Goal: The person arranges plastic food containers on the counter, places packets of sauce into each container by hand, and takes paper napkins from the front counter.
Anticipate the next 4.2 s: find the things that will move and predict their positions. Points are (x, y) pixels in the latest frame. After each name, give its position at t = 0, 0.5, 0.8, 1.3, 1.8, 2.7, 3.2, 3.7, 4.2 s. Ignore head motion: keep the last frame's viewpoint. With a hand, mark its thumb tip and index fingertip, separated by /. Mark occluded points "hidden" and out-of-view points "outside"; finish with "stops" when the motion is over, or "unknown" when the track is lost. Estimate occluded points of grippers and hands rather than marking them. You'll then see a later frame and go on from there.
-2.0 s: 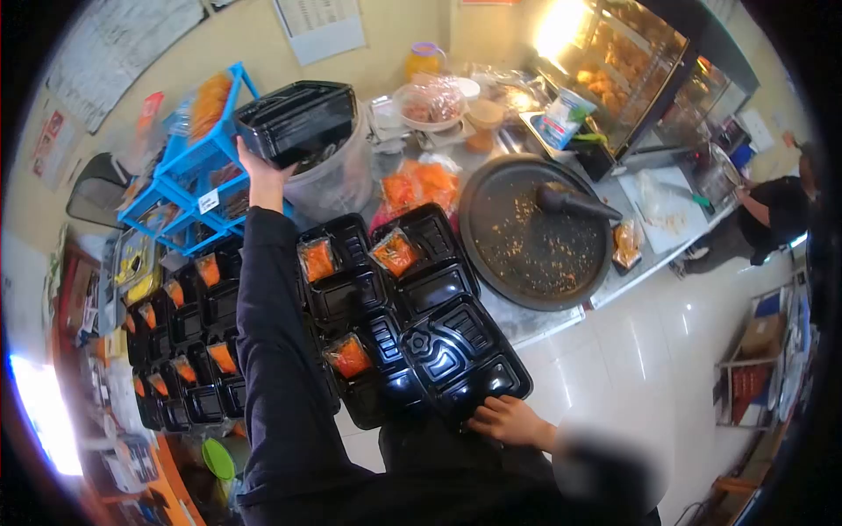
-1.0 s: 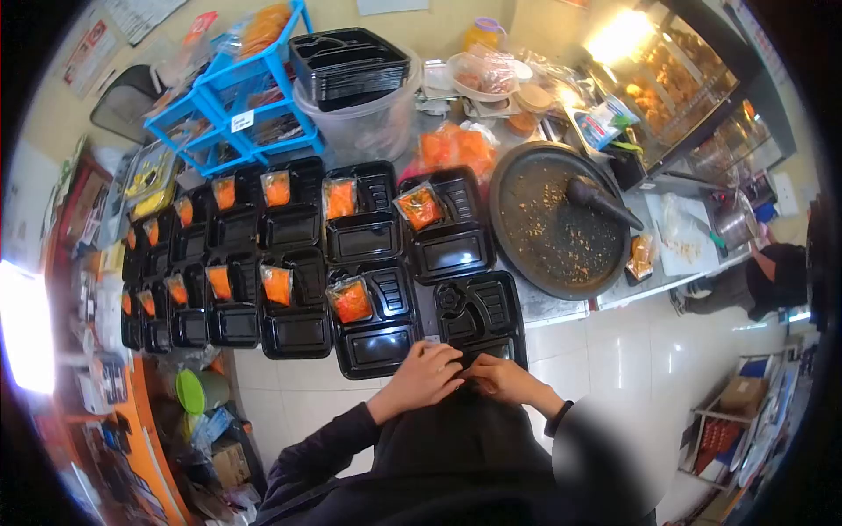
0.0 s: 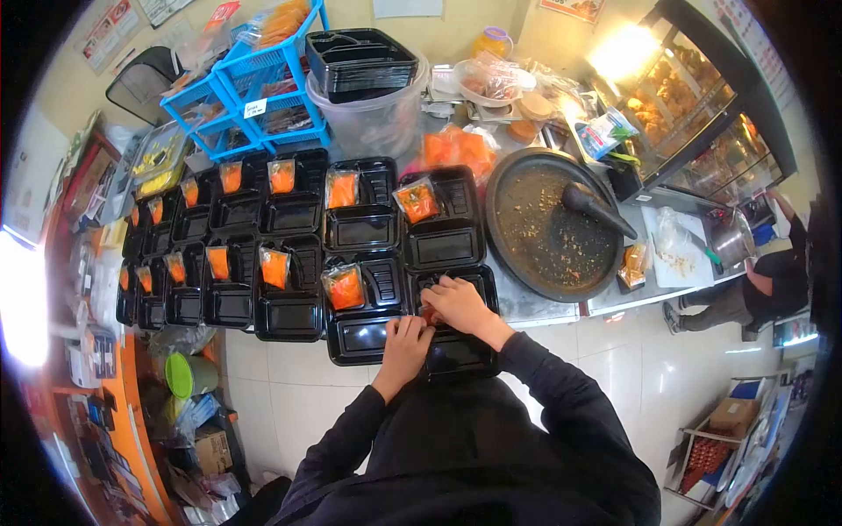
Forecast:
single orange sauce packet: (432, 312) (437, 307) (440, 304) (445, 299) stops
pair of orange sauce packets: (457, 147) (457, 147) (457, 147) (455, 142) (455, 138) (516, 130) (538, 170) (558, 184) (572, 208)
left hand: (430, 337)/(429, 330) (464, 332)/(467, 274) (468, 326)/(481, 267) (477, 271)/(474, 228) (444, 153)/(429, 162) (506, 119)/(502, 120) (538, 161)/(530, 153) (546, 181)/(537, 171) (556, 206)/(551, 199)
right hand: (435, 316)/(432, 302) (485, 160)/(483, 154) (466, 157)/(464, 126) (472, 166)/(481, 140) (468, 167)/(481, 132) (519, 116)/(518, 118) (540, 167)/(534, 167) (557, 178)/(556, 179) (567, 207)/(562, 207)

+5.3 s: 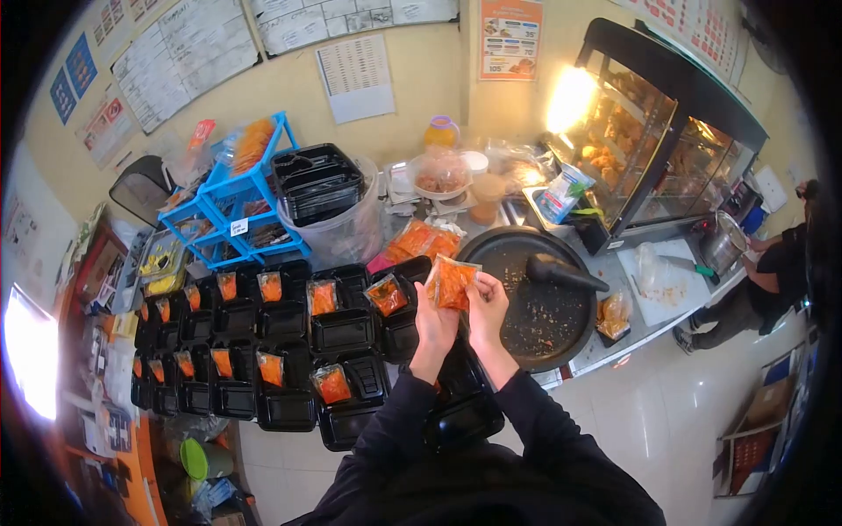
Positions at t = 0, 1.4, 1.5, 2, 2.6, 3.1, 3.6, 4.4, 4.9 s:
pair of orange sauce packets: (451, 281) (501, 276) (508, 276) (505, 274) (518, 298) (569, 373) (528, 388) (529, 390) (533, 403)
pair of orange sauce packets: (424, 241) (424, 241) (424, 241) (424, 241) (433, 240) (407, 242) (453, 285) (474, 252) (473, 262)
left hand: (419, 282)/(443, 265) (396, 244)/(396, 242) (393, 250)/(394, 248) (423, 237)/(432, 226) (422, 240)/(428, 231) (390, 231)/(397, 225) (448, 263)/(464, 266) (471, 243)/(475, 241) (466, 251)/(477, 255)
right hand: (470, 283)/(477, 274) (512, 282)/(506, 273) (518, 282)/(514, 273) (509, 281)/(526, 264) (531, 304)/(524, 294) (580, 375)/(580, 366) (536, 384)/(521, 374) (533, 384)/(531, 370) (543, 402)/(548, 391)

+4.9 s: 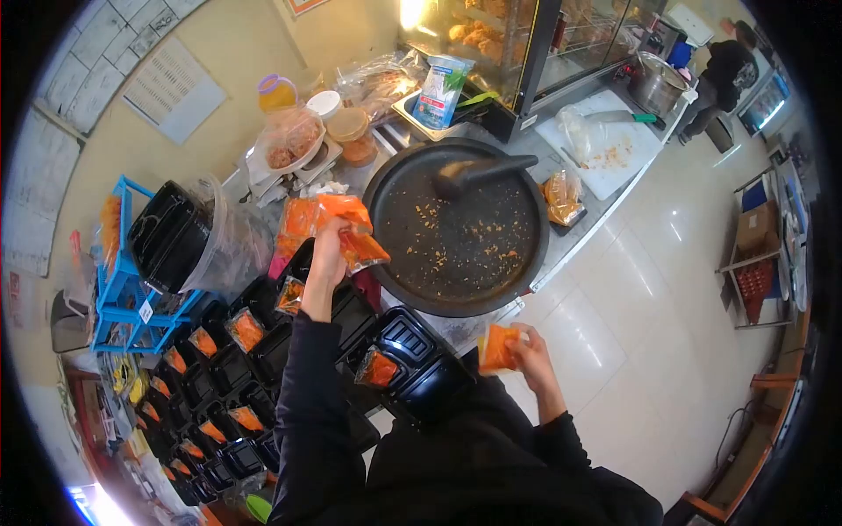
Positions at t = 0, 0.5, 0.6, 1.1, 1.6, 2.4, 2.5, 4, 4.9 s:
pair of orange sauce packets: (499, 348) (462, 335) stops
pair of orange sauce packets: (353, 230) (345, 360) (335, 400) (361, 457) (423, 454) (489, 456) (493, 450) (456, 333) (421, 337)
left hand: (342, 219)/(357, 216) (332, 359)/(350, 357) (320, 383)/(338, 379) (371, 441)/(369, 435) (417, 432)/(412, 430) (482, 452)/(476, 447) (482, 451)/(477, 445) (371, 335)/(371, 318) (304, 220)/(305, 207)
right hand: (509, 340)/(511, 324) (474, 348)/(490, 331) (470, 364)/(475, 355) (362, 426)/(347, 407) (422, 421)/(432, 423) (486, 442)/(484, 444) (489, 433)/(485, 439) (464, 337)/(470, 324) (415, 330)/(418, 317)

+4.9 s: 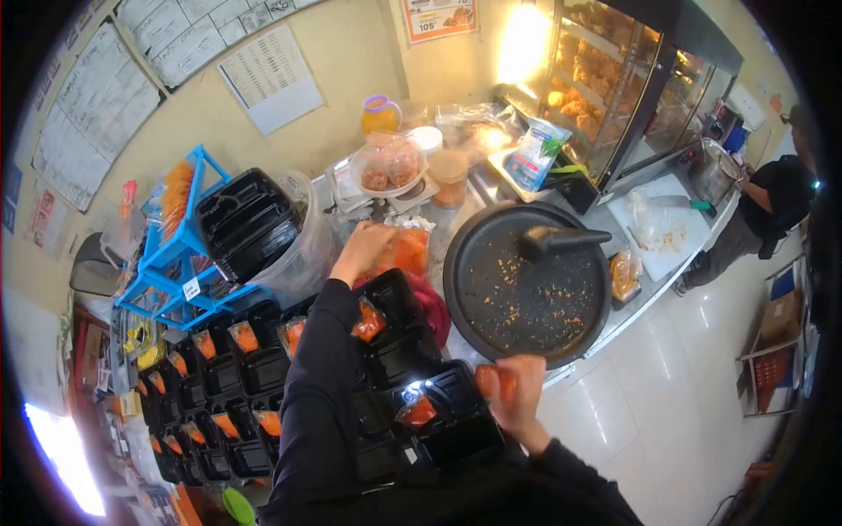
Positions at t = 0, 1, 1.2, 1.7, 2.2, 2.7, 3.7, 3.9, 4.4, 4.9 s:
pair of orange sauce packets: (399, 250) (489, 471) (501, 479) (543, 450) (507, 381) (494, 379) (497, 386) stops
pair of orange sauce packets: hidden (398, 257) (398, 257) (398, 257) (398, 257) (400, 245) (497, 437) (527, 454) (539, 471) (520, 425)
left hand: (390, 248)/(394, 236) (473, 462)/(474, 458) (495, 482)/(494, 465) (509, 433)/(511, 437) (437, 331)/(435, 320) (385, 245)/(390, 226) (492, 414)/(498, 413) (532, 445)/(530, 433) (518, 451)/(519, 447) (500, 403)/(503, 406)
right hand: (494, 375)/(503, 364) (497, 450)/(505, 452) (514, 471)/(519, 466) (564, 438)/(559, 438) (520, 381)/(528, 373) (497, 390)/(522, 382) (511, 413)/(504, 420) (543, 435)/(541, 443) (563, 452)/(554, 460) (559, 411)/(548, 415)

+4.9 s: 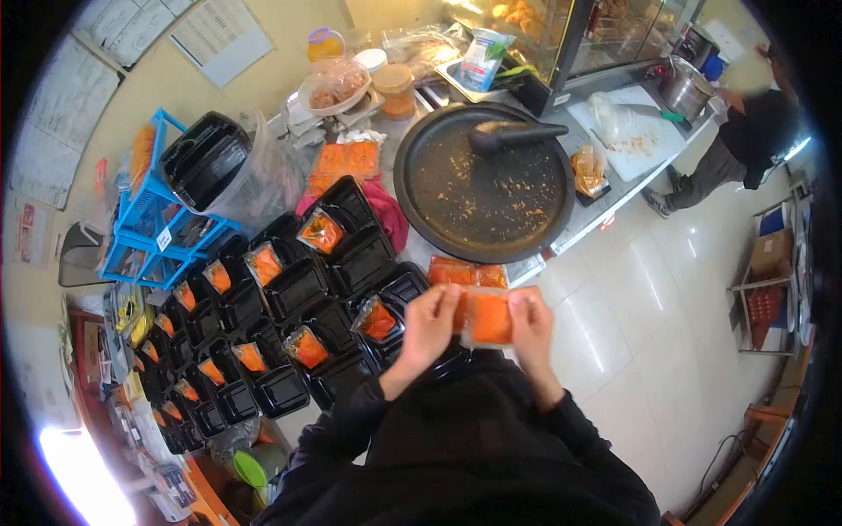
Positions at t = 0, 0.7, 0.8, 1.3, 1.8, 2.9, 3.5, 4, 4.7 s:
pair of orange sauce packets: (483, 317) (416, 253) (411, 250) (424, 259) (436, 267) (436, 267) (436, 267) hidden hidden
pair of orange sauce packets: (346, 163) (346, 163) (352, 158) (349, 162) (375, 170) (520, 383) (529, 334) (470, 245) (414, 242)
left hand: (454, 287)/(460, 294) (338, 159)/(340, 145) (341, 160)/(340, 143) (340, 159)/(336, 145) (380, 170)/(379, 148) (524, 380)/(518, 370) (515, 304)/(513, 313) (349, 172)/(356, 171) (322, 147)/(317, 147)
right hand: (521, 293)/(511, 302) (415, 245)/(415, 238) (418, 252)/(420, 246) (419, 249)/(418, 231) (400, 169)/(401, 143) (535, 380)/(529, 377) (558, 323)/(547, 325) (484, 247)/(500, 228) (415, 223)/(415, 195)

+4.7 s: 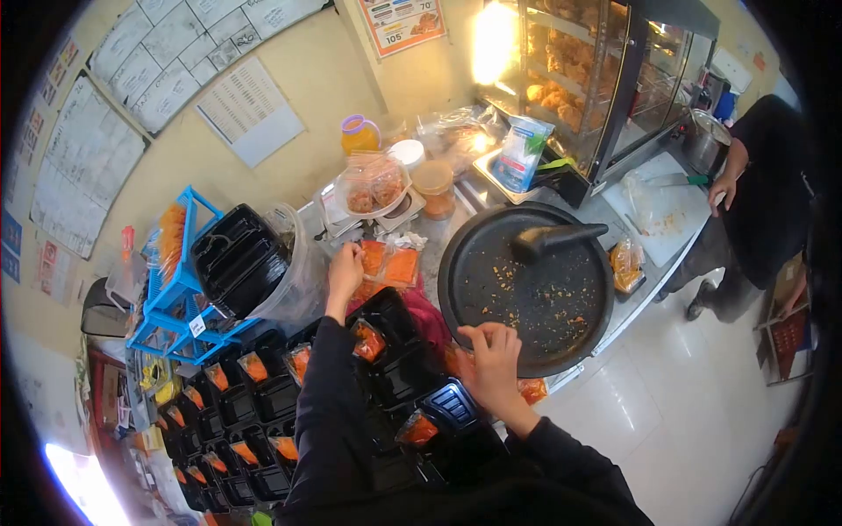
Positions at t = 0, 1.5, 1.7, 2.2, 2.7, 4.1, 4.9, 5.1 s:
pair of orange sauce packets: (388, 263) (543, 477) (560, 456) (514, 430) (503, 381) (443, 340) stops
pair of orange sauce packets: hidden (390, 283) (390, 283) (390, 283) (389, 266) (480, 442) (554, 482) (515, 458)
left hand: (362, 253)/(357, 252) (527, 476)/(516, 472) (508, 453)/(498, 452) (504, 415)/(508, 419) (375, 265)/(361, 260) (468, 435)/(467, 417) (534, 468)/(524, 469) (512, 440)/(502, 445)
right hand: (465, 353)/(466, 329) (559, 453)/(558, 457) (589, 429)/(584, 435) (528, 423)/(528, 415) (507, 394)/(528, 363) (494, 438)/(497, 429) (587, 456)/(582, 461) (609, 441)/(599, 447)

